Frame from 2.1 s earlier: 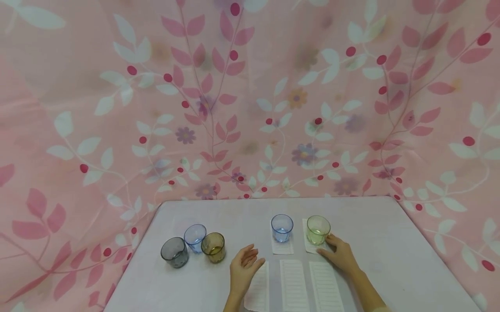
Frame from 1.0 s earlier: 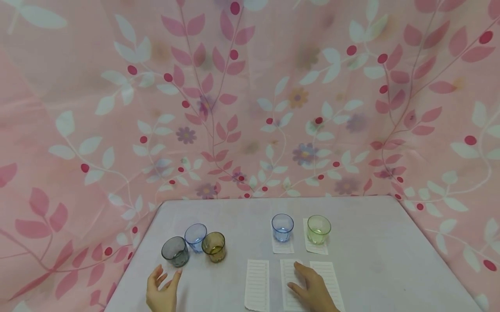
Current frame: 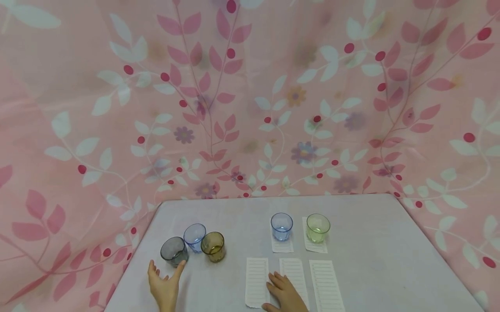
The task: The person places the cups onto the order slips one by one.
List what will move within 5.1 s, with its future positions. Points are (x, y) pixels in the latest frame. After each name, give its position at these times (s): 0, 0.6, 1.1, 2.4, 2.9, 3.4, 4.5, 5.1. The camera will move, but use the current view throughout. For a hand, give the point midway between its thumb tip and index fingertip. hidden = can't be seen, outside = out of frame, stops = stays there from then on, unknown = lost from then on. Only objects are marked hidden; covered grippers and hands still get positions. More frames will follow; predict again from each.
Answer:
smoky gray glass cup: (174, 251) (174, 251) (174, 250) (174, 251) (173, 253) (167, 252) (184, 248) (207, 247)
left hand: (162, 263) (162, 256) (166, 251) (167, 256) (167, 257) (162, 255) (181, 252) (203, 252)

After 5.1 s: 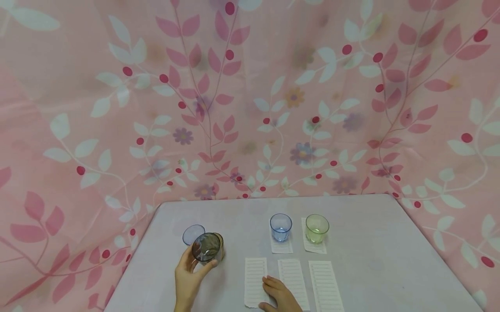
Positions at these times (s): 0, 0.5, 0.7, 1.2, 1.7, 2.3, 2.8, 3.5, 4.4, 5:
smoky gray glass cup: (206, 248) (219, 250) (222, 251) (230, 255) (236, 260) (243, 265) (247, 269) (249, 269) (253, 265) (254, 265)
left hand: (202, 253) (215, 254) (218, 255) (226, 258) (233, 263) (240, 268) (243, 272) (246, 272) (249, 268) (250, 268)

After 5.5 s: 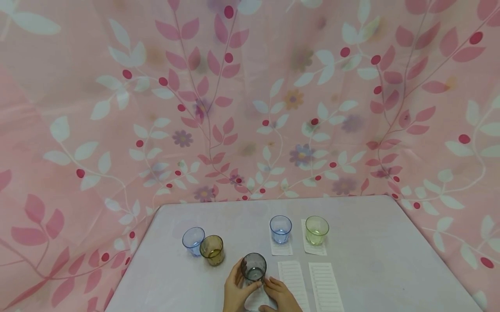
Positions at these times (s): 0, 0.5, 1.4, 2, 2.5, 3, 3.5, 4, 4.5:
left hand: (250, 271) (247, 270) (188, 251) (188, 246) stops
right hand: (259, 298) (260, 297) (292, 303) (296, 311) (296, 310) (295, 311) (296, 310) (291, 305) (287, 306)

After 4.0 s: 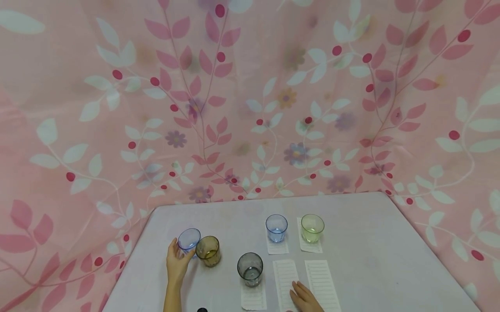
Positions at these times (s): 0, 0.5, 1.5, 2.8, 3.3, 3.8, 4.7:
blue glass cup: (189, 241) (189, 241) (189, 241) (188, 242) (182, 241) (184, 230) (208, 221)
left hand: (181, 246) (181, 246) (181, 246) (182, 246) (177, 244) (180, 233) (205, 224)

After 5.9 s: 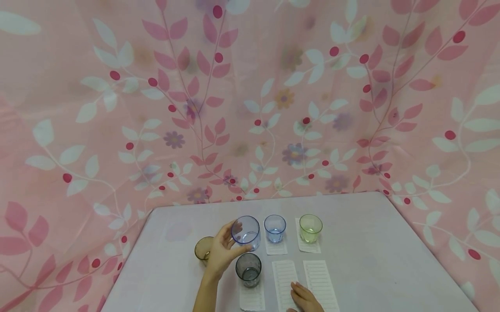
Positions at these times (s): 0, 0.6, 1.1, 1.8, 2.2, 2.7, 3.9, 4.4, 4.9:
blue glass cup: (246, 233) (260, 236) (272, 242) (282, 253) (284, 259) (285, 264) stops
left hand: (242, 235) (258, 239) (270, 243) (280, 255) (281, 262) (281, 266) stops

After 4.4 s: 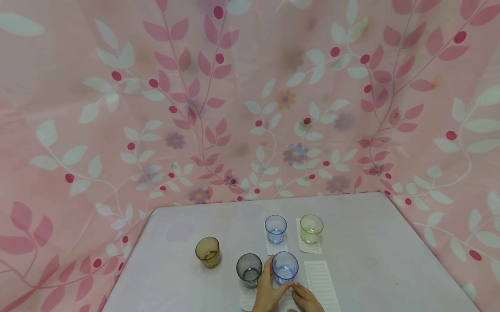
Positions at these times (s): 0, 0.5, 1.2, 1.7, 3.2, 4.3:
left hand: (282, 269) (282, 269) (283, 267) (281, 265) (199, 246) (202, 251)
right hand: (287, 303) (287, 302) (287, 302) (287, 302) (320, 301) (315, 302)

